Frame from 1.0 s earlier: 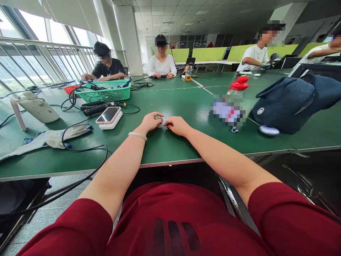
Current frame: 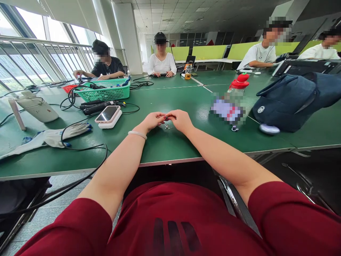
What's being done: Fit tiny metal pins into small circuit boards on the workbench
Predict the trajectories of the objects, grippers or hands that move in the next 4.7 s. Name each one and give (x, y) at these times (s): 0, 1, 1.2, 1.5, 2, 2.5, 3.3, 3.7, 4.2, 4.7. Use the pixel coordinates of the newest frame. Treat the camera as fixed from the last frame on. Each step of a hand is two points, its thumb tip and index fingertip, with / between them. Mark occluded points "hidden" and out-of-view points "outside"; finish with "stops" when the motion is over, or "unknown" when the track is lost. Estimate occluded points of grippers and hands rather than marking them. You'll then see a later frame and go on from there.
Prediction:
right hand: (169, 117)/(164, 118) (167, 116)/(166, 118) (168, 116)/(166, 118) (168, 116)/(167, 118) (167, 116)/(166, 117) (167, 116)/(165, 117) (166, 119)/(166, 117) (167, 129)/(166, 128) (166, 128)/(167, 128) (167, 125)/(166, 126)

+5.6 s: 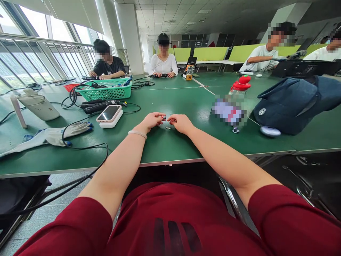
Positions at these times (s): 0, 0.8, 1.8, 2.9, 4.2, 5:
left hand: (166, 118)/(166, 116) (165, 119)/(166, 117) (169, 126)/(170, 121) (166, 122)/(166, 118) stops
right hand: (171, 123)/(167, 122) (171, 126)/(172, 126) (170, 119)/(168, 121) (168, 127)/(167, 128) (168, 123)/(167, 125) (169, 128)/(168, 129)

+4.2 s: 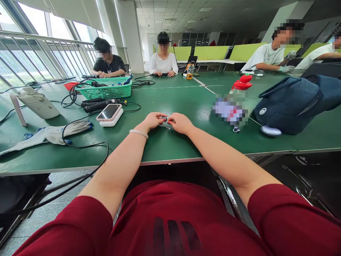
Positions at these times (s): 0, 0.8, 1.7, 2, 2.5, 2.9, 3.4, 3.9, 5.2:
tiny metal pin: hidden hidden hidden (168, 127) (169, 125) (170, 120) (169, 119) hidden hidden
right hand: (168, 122)/(168, 124) (169, 126)/(169, 128) (170, 126)/(169, 128) (169, 125)/(169, 127) (171, 126)/(169, 126) (172, 120)/(172, 122) (169, 119)/(169, 122) (170, 117)/(169, 117) (165, 123)/(168, 122)

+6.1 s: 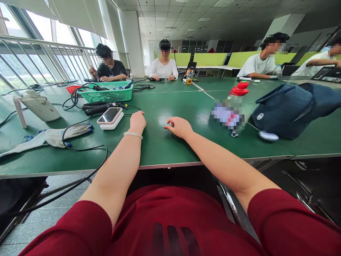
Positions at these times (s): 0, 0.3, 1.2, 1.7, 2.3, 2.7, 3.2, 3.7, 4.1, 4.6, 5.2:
left hand: (146, 120)/(146, 115) (141, 121)/(141, 120) stops
right hand: (165, 127)/(168, 125) (165, 127)/(168, 125) (166, 126)/(167, 125) (166, 126)/(167, 126) (166, 131)/(168, 126) (165, 131)/(166, 128) (168, 129)/(168, 130) (170, 125)/(166, 124) (168, 121)/(168, 117) (170, 120)/(170, 114) (170, 123)/(168, 113)

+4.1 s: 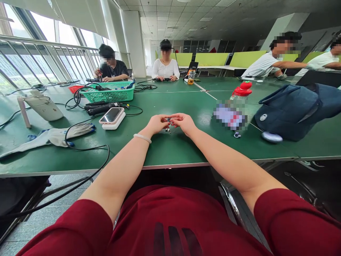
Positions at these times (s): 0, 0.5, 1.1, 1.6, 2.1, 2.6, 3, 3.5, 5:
small circuit board: (169, 119) (170, 120) (168, 122) (162, 118) (163, 121) (165, 122) (166, 121) (167, 121) (168, 125)
left hand: (170, 124)/(171, 118) (172, 125)/(172, 116) (170, 127)/(173, 119) (163, 121)/(165, 116) (165, 124)/(165, 121) (168, 125)/(166, 121) (171, 125)/(166, 121) (170, 120)/(166, 121) (170, 130)/(167, 124)
right hand: (169, 121)/(170, 117) (171, 120)/(172, 114) (172, 123)/(170, 113) (166, 132)/(165, 131) (170, 127)/(167, 129) (170, 123)/(168, 124) (170, 121)/(169, 123) (170, 120)/(168, 121) (173, 125)/(172, 126)

